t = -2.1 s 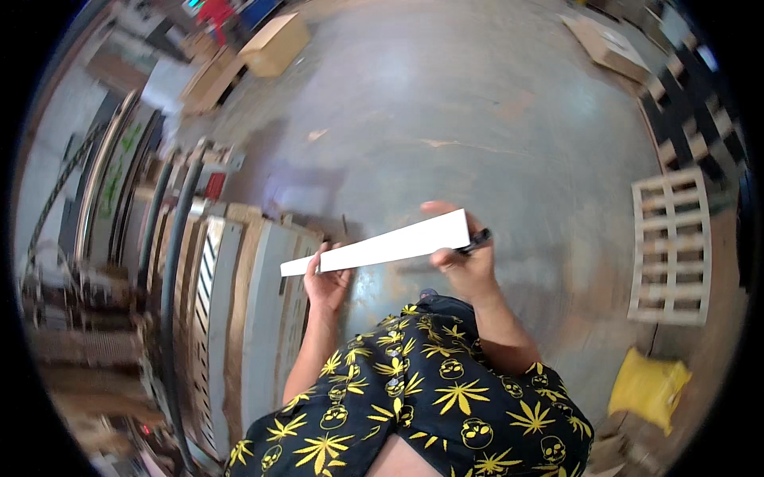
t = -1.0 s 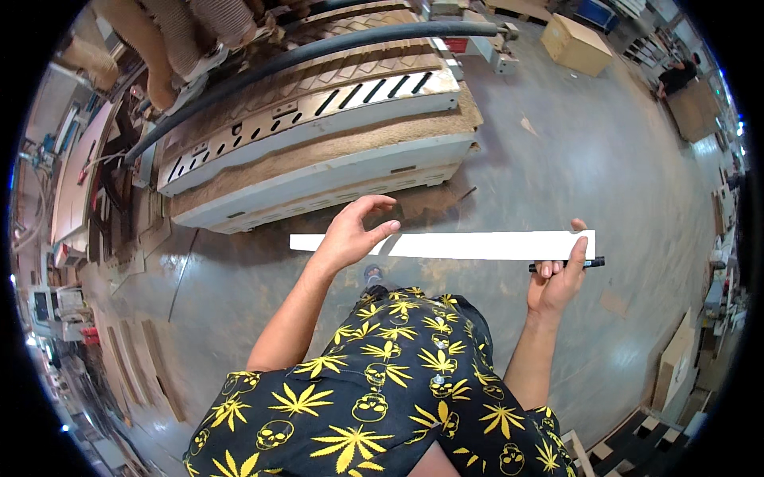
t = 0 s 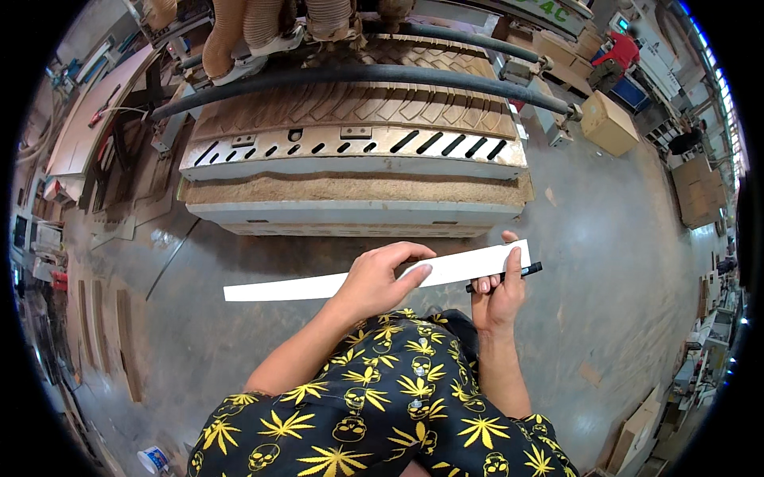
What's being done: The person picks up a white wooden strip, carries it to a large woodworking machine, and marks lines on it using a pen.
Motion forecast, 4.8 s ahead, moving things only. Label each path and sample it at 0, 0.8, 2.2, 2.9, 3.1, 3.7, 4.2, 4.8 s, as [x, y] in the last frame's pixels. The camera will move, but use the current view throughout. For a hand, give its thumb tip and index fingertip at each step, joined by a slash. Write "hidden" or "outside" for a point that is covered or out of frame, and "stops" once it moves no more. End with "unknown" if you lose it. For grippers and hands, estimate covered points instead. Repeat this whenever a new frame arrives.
long white wooden strip: [380, 278] [427, 213] [409, 217] [396, 251] [410, 239] [416, 253] [407, 239] [441, 236]
black marker pen: [505, 277] [483, 208] [453, 174] [441, 211] [453, 202] [535, 168] [548, 177] [551, 187]
left hand: [430, 270]/[427, 257] [460, 214]/[452, 204] [439, 203]/[432, 199] [423, 233]/[421, 233] [436, 229]/[431, 224] [441, 238]/[438, 238] [418, 243]/[413, 241] [456, 240]/[447, 232]
right hand: [524, 249]/[504, 233] [486, 192]/[466, 210] [437, 181]/[438, 190] [424, 217]/[425, 228] [438, 207]/[438, 213] [529, 166]/[525, 170] [536, 166]/[538, 166] [537, 174]/[534, 164]

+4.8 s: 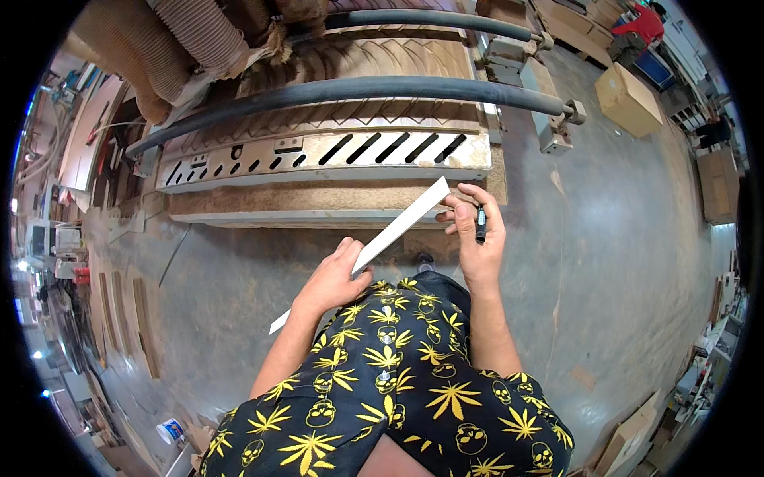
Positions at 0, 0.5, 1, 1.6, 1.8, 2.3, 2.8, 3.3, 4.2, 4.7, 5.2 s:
long white wooden strip: [352, 266] [353, 262] [341, 248] [336, 233] [338, 231] [341, 232] [322, 242] [320, 225] [365, 149] [361, 134] [365, 133]
black marker pen: [480, 222] [480, 223] [490, 226] [488, 228] [487, 228] [478, 230] [470, 227] [481, 228] [493, 147] stops
left hand: [369, 270]/[361, 261] [376, 275]/[361, 253] [330, 230]/[331, 233] [300, 236]/[303, 221] [310, 235]/[312, 219] [342, 247]/[331, 222] [346, 257]/[331, 222] [355, 241]/[350, 211] [410, 157]/[408, 135] [406, 144]/[407, 126] [434, 143]/[435, 131]
right hand: [458, 206]/[463, 188] [455, 210]/[459, 190] [474, 210]/[470, 197] [474, 211]/[470, 200] [474, 210]/[470, 200] [463, 213]/[460, 203] [453, 215]/[451, 203] [462, 216]/[468, 201] [481, 147]/[481, 138] [476, 143]/[478, 136] [474, 144]/[478, 130]

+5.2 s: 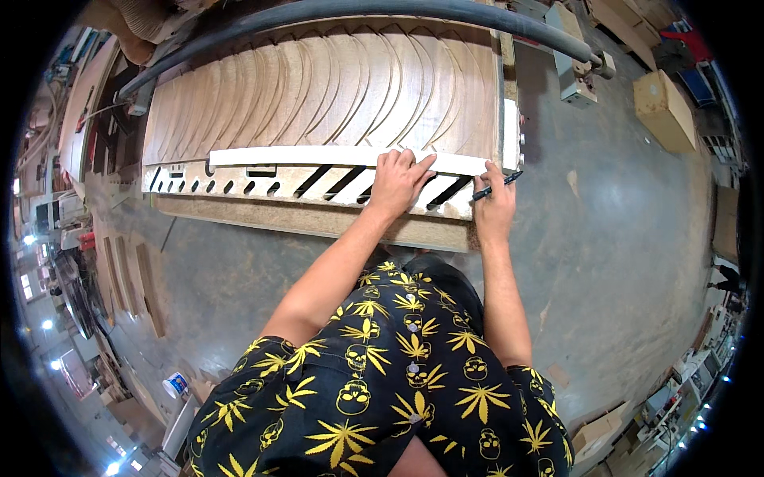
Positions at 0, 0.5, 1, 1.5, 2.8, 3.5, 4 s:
long white wooden strip: [350, 155] [353, 153] [354, 153] [354, 156] [352, 124] stops
black marker pen: [498, 185] [499, 188] [500, 188] [505, 182] [511, 151] stops
left hand: [432, 174]/[435, 159] [432, 183]/[452, 162] [422, 177]/[415, 154] [351, 165]/[353, 143] [410, 139]/[409, 116] [427, 142]/[424, 123] [428, 142]/[424, 124]
right hand: [481, 180]/[489, 165] [483, 180]/[492, 165] [484, 179]/[493, 167] [489, 177]/[498, 165] [495, 145]/[504, 137] stops

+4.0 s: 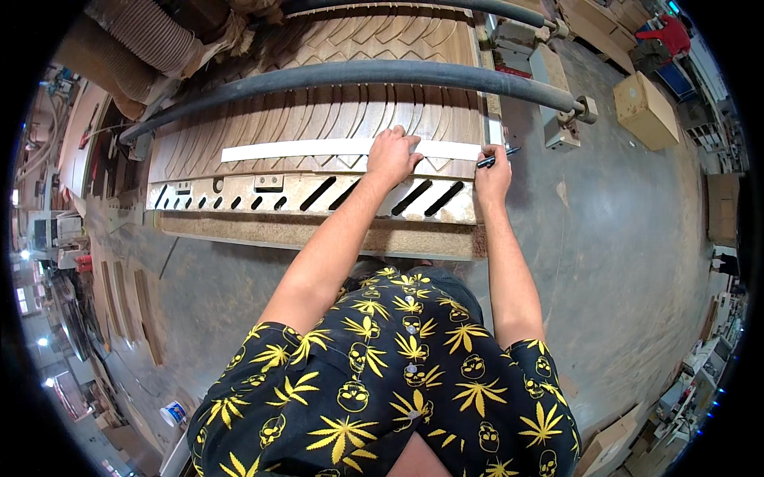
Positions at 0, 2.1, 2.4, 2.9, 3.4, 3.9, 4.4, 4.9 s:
black marker pen: [497, 157] [450, 180] stops
left hand: [422, 157]/[416, 141] [428, 154]/[420, 159] stops
right hand: [481, 155]/[487, 151] [444, 177]/[453, 171] stops

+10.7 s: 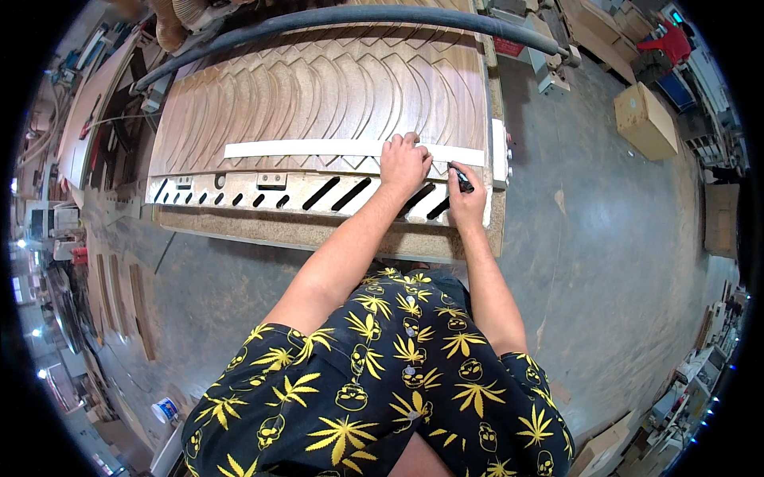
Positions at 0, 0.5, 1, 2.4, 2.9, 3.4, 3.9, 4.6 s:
black marker pen: [462, 179] [462, 175] [463, 173] [464, 173] [465, 176] [474, 184] [488, 172] [465, 186]
right hand: [453, 172]/[455, 163] [452, 172]/[456, 164] [453, 169]/[457, 162] [455, 169]/[459, 163] [454, 174]/[459, 165] [467, 178]/[471, 165] [480, 170]/[487, 157] [458, 179]/[458, 170]

